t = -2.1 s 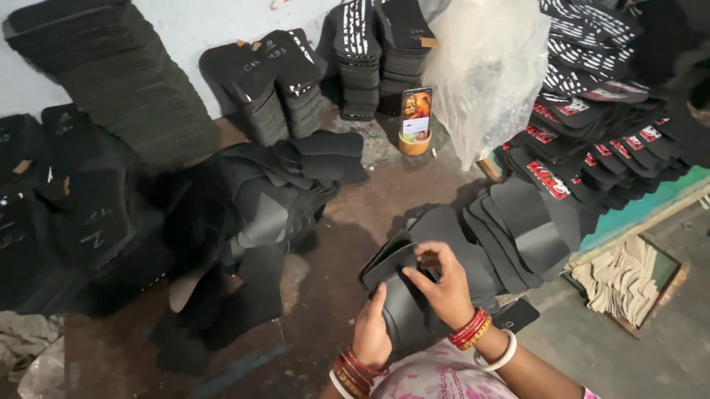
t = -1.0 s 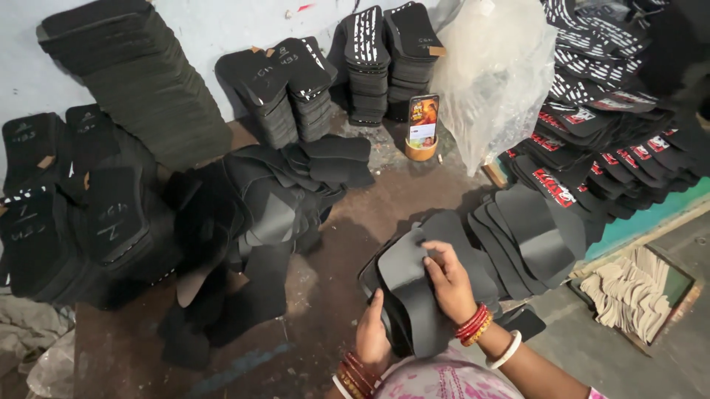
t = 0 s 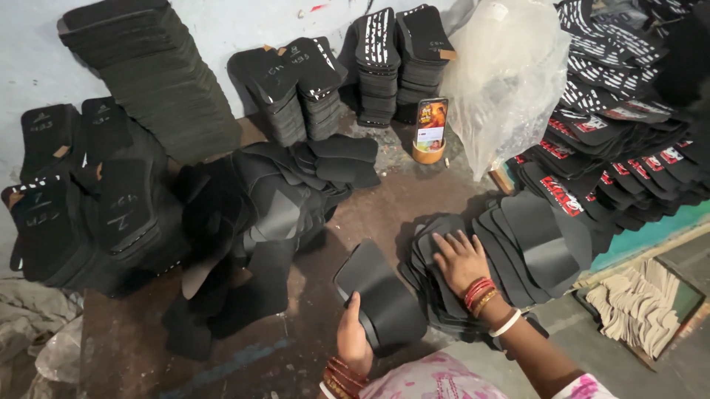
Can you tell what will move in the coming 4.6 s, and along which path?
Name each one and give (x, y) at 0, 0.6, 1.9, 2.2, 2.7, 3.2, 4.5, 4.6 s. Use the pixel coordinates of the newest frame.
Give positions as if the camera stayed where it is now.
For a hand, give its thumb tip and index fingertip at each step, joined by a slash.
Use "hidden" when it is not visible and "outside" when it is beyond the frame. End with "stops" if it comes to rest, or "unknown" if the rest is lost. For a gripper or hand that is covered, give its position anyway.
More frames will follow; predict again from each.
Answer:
bunch of black cut shoe panels: (379, 296) (397, 293) (404, 290) (394, 285) (387, 289) (390, 290) (395, 283) (396, 282)
left hand: (358, 314)/(359, 294) (378, 307)/(377, 287) (380, 294)/(385, 285) (378, 291)/(385, 284) (368, 306)/(369, 287) (370, 291)/(377, 285) (369, 286)/(374, 279) (374, 292)/(375, 277)
right hand: (439, 258)/(436, 236) (422, 278)/(418, 261) (417, 280)/(423, 262) (411, 290)/(415, 280) (454, 247)/(466, 217) (445, 260)/(455, 245) (537, 250)/(536, 229) (519, 256)/(524, 235)

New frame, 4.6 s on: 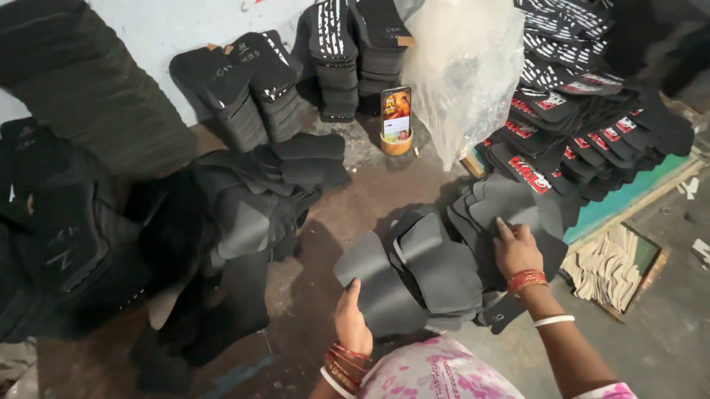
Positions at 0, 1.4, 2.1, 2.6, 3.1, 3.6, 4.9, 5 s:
bunch of black cut shoe panels: (379, 285) (433, 257) (437, 263) stops
bunch of black cut shoe panels: hidden hidden (305, 275) (352, 298) (350, 291) (357, 286) (328, 315) (321, 317)
left hand: (357, 297)/(357, 281) (238, 271)/(200, 254) (324, 316)/(332, 294) (328, 333)/(324, 315) (346, 301)/(320, 284) (353, 285)/(330, 269) (300, 341)/(286, 321) (299, 337)/(268, 313)
right hand: (495, 241)/(498, 220) (417, 263)/(418, 233) (415, 260)/(417, 232) (385, 303)/(382, 294) (376, 290)/(376, 284) (386, 297)/(377, 285) (371, 305)/(359, 280) (362, 309)/(357, 267)

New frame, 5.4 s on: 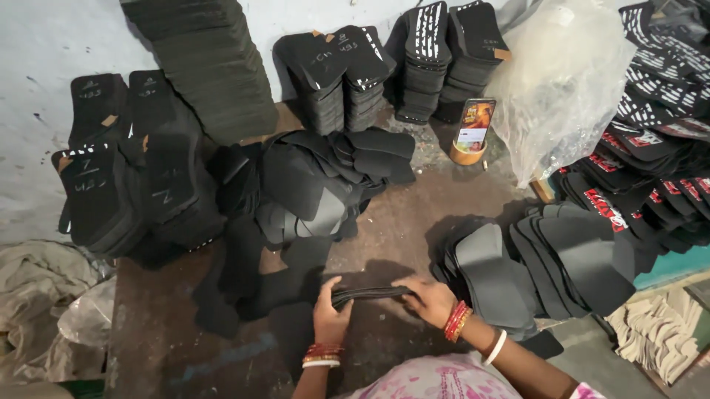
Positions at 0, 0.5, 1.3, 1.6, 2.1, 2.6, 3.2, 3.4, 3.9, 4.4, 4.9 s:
bunch of black cut shoe panels: (372, 295) (388, 270) (438, 279) (440, 284) (429, 277) (429, 280) (420, 277) (429, 278) (434, 280) stops
black cut shoe panel: hidden hidden hidden hidden hidden hidden hidden hidden hidden (547, 248) (578, 255)
left hand: (352, 300)/(338, 278) (401, 283)/(404, 250) (434, 270)/(456, 266) (424, 280)/(457, 262) (424, 277)/(435, 270) (419, 276)/(446, 269) (406, 265)/(436, 257) (423, 277)/(452, 271) (420, 266)/(451, 259) (417, 269)/(449, 263) (426, 273)/(446, 266)
right hand: (405, 296)/(397, 280) (427, 285)/(419, 273) (471, 289)/(472, 270) (588, 258)/(617, 234) (452, 300)/(458, 263) (462, 280)/(469, 253) (506, 282)/(506, 255) (465, 282)/(476, 254) (579, 256)/(604, 228) (564, 263)/(572, 234) (457, 297)/(469, 265)

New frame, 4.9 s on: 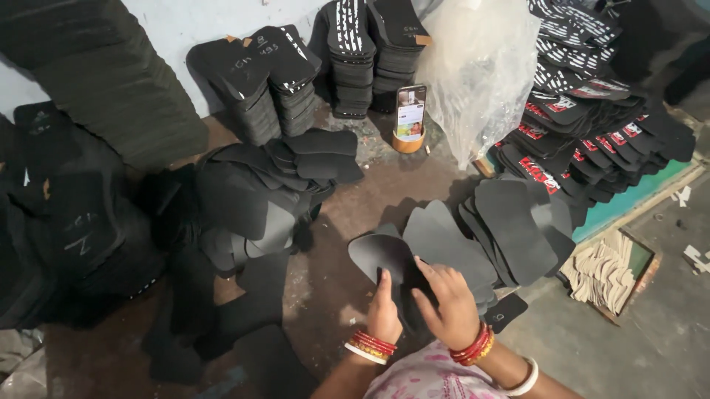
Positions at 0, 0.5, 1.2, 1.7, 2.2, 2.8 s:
bunch of black cut shoe panels: (394, 277) (404, 271) (397, 299) (386, 273) (433, 253) (519, 218)
left hand: (384, 273)/(403, 261) (383, 265)/(410, 256) (377, 286)/(399, 290) (397, 302)/(401, 296) (413, 300)/(395, 271) (283, 360)/(239, 359)
right hand: (416, 293)/(421, 259) (428, 271)/(427, 249) (410, 305)/(405, 302) (450, 274)/(434, 267) (452, 270)/(457, 257) (484, 219)/(487, 209)

